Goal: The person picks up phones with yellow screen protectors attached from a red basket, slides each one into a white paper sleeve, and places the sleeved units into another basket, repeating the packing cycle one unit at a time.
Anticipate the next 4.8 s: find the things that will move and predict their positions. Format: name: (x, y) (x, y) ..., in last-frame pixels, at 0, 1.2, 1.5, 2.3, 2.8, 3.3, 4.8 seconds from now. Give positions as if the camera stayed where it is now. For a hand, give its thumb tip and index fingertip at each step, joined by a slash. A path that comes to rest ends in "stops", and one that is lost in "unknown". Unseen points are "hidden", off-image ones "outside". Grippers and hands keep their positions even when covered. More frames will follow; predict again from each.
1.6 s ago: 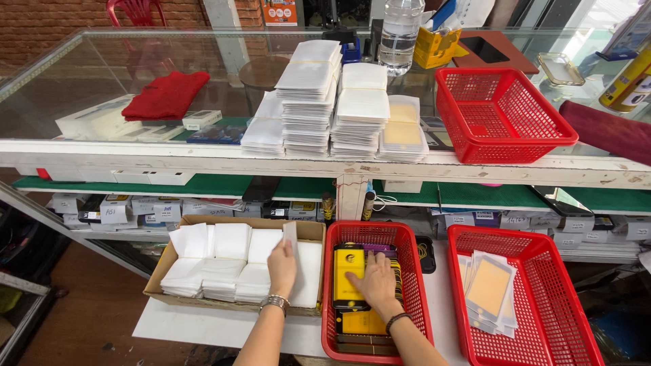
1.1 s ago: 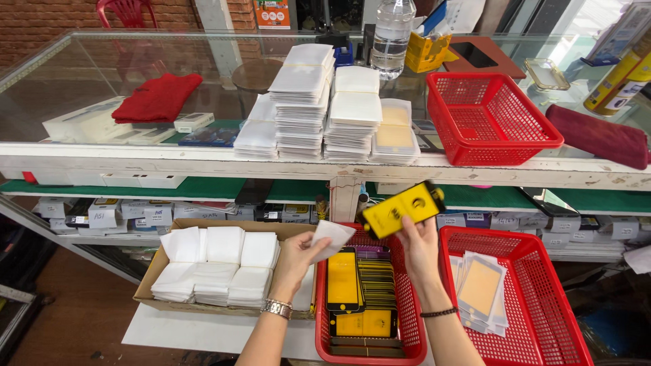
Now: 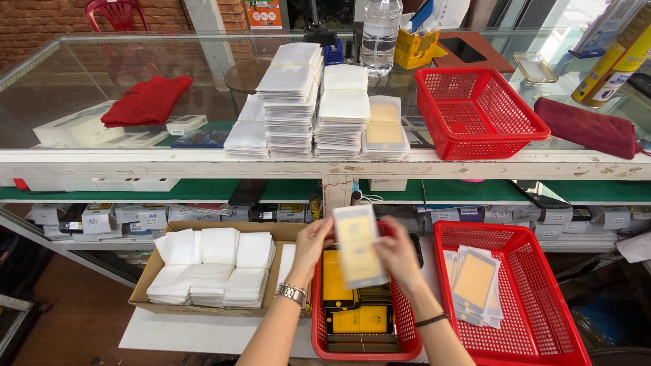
yellow screen protector: (358, 247) (477, 280) (477, 280) (477, 280) (477, 280) hidden hidden
white paper sleeve: (358, 245) (477, 281) (477, 281) (477, 281) (477, 281) hidden hidden
yellow screen protector: (336, 277) (351, 268) (397, 201) (362, 225) (416, 234) (484, 282) (479, 279)
white paper sleeve: (288, 264) (287, 247) (319, 247) (345, 264) (416, 233) (484, 282) (479, 279)
yellow screen protector: hidden hidden (347, 266) (347, 266) (347, 266) (347, 266) (368, 199)
white paper sleeve: hidden hidden hidden hidden (286, 271) (296, 273) (340, 258)
left hand: (331, 219)/(333, 218) (281, 228)/(283, 230) (318, 240)/(318, 241) (342, 244)/(349, 245) (328, 226)/(325, 223) (298, 262)/(281, 254) (340, 251)/(341, 251)
right hand: (374, 246)/(386, 219) (356, 262)/(364, 251) (402, 213)/(407, 198) (378, 203)/(379, 187) (434, 236)/(445, 215) (446, 248)/(454, 235) (383, 208)/(383, 192)

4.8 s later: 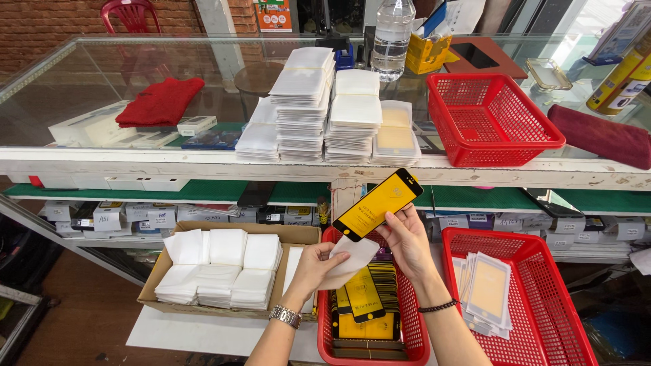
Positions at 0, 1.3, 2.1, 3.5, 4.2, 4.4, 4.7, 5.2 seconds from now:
yellow screen protector: (377, 204) (370, 230) (493, 276) (489, 287) (489, 287) (489, 287) hidden hidden
white paper sleeve: (347, 262) (355, 268) (493, 276) (489, 287) (489, 287) (489, 287) hidden hidden
yellow screen protector: (363, 293) (363, 293) (363, 293) (381, 202) (346, 266) (378, 253) (500, 278) (499, 296)
white paper sleeve: hidden (296, 266) (303, 275) (335, 250) (346, 264) (378, 253) (500, 278) (499, 296)
left hand: (347, 255)/(348, 255) (352, 253)/(357, 257) (307, 257)/(287, 247) (336, 242)/(338, 240) (350, 231)/(354, 231) (346, 228)/(347, 224) (306, 257)/(286, 249) (316, 267)/(290, 255)
right hand: (391, 213)/(392, 198) (390, 218)/(390, 194) (503, 277)/(504, 267) (391, 208)/(394, 189) (362, 241)/(360, 221) (392, 248)/(406, 220) (522, 267)/(515, 262) (353, 265)/(376, 244)

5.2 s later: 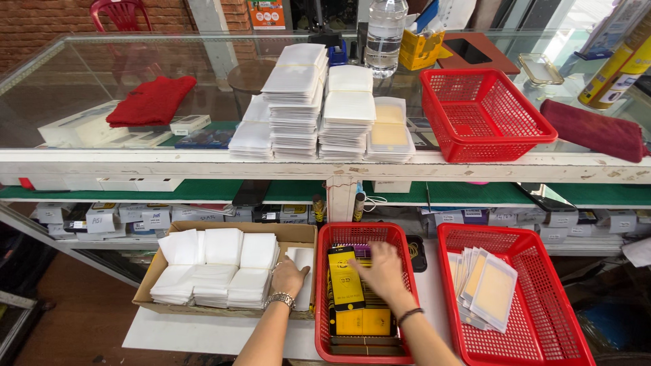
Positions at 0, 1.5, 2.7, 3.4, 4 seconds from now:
yellow screen protector: (345, 278) (380, 205) (410, 253) hidden hidden
white paper sleeve: (300, 272) (346, 268) (413, 252) hidden hidden
stack of sleeved screen protectors: (483, 290) (483, 290) (483, 290) (477, 281) (459, 270)
left hand: (313, 265)/(287, 254) (347, 240)/(352, 242) (397, 221)/(395, 216) (482, 282)/(438, 268) (468, 264)/(440, 267)
right hand: (349, 262)/(372, 241) (396, 203)/(406, 189) (413, 242)/(427, 212) (467, 276)/(501, 280) (452, 276)/(464, 274)

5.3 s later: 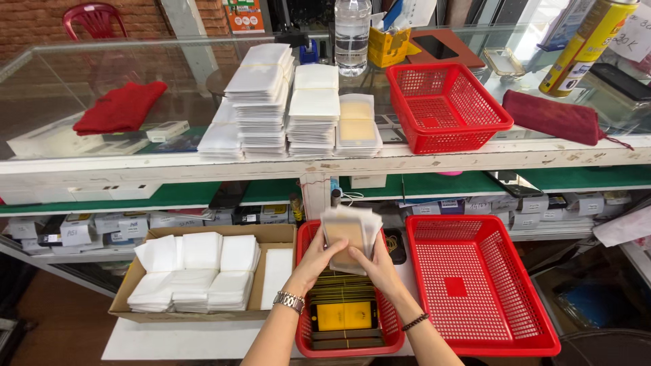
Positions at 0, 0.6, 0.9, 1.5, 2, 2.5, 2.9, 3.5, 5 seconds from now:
stack of sleeved screen protectors: (349, 237) (346, 242) (345, 248) (335, 240) (328, 256) (353, 243) (333, 246) (336, 237) (359, 109)
rubber band: hidden hidden hidden hidden hidden (375, 231) (367, 228) (338, 234) (359, 105)
red plastic basket: (446, 107) (446, 107) (446, 107) (446, 107) (446, 107) (446, 107) (446, 107) (446, 107) (462, 102)
left hand: (344, 242)/(332, 218) (353, 251)/(337, 224) (354, 256)/(338, 233) (344, 251)/(334, 237) (321, 248)/(334, 250) (347, 238)/(358, 235) (329, 238)/(342, 235) (337, 231)/(337, 222) (339, 214)/(341, 208)
right hand: (352, 248)/(362, 221) (380, 230)/(364, 216) (378, 237)/(374, 225) (405, 250)/(409, 231) (388, 238)/(388, 239) (373, 229)/(373, 231) (403, 201)/(381, 210) (374, 214)/(371, 222) (401, 110)/(416, 98)

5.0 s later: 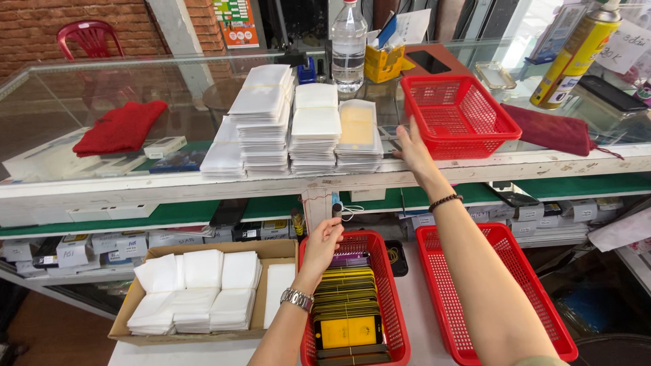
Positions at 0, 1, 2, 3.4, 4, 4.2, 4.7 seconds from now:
red plastic basket: (458, 116) (484, 111) stops
bundle of yellow screen protectors: (344, 277) (346, 282) (340, 287) (316, 262) (333, 284) (327, 294) (340, 282)
rubber band: hidden hidden (343, 284) (324, 277) (401, 246) (398, 250) hidden
left hand: (340, 227)/(341, 221) (328, 273)/(328, 270) (341, 280)/(353, 284) (304, 232)/(324, 244) (328, 262)/(347, 269) (326, 271)/(345, 280) (339, 262)/(347, 262)
right hand: (399, 125)/(412, 112) (350, 331)/(348, 313) (347, 254)/(346, 219) (332, 290)/(337, 289) (408, 239)/(409, 239) (403, 240)/(405, 244) (342, 275)/(349, 256)

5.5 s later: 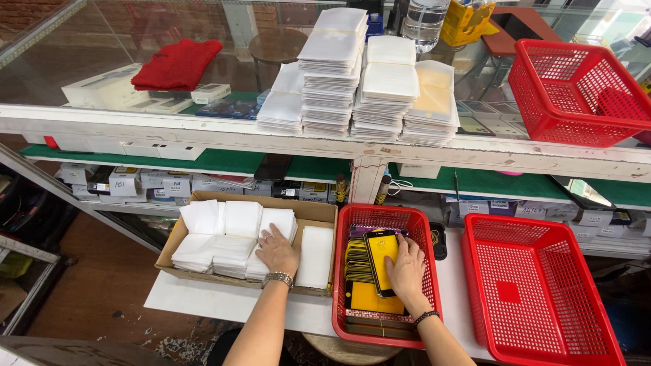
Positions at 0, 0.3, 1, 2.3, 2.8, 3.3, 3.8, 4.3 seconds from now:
bundle of white paper sleeves: (272, 242) (270, 230) (350, 226) (373, 250) (294, 241) (315, 250) stops
rubber band: hidden hidden (344, 217) (405, 197) (429, 235) hidden hidden hidden
yellow screen protector: hidden hidden hidden hidden (381, 262) (382, 262) (392, 262) (408, 193)
white paper sleeve: hidden hidden hidden hidden hidden (309, 249) (301, 241) (345, 244)
left hand: (292, 244)/(266, 218) (286, 236)/(270, 218) (328, 213)/(344, 211) (360, 259)/(359, 216) (294, 238)/(284, 226) (314, 229)/(298, 221) (302, 214)/(300, 219) (352, 230)/(356, 227)
right hand: (385, 257)/(400, 231) (380, 249)/(393, 225) (366, 238)/(348, 221) (427, 188)/(418, 192) (425, 223)/(432, 229) (379, 251)/(401, 242) (391, 254)/(404, 243) (416, 199)/(426, 177)

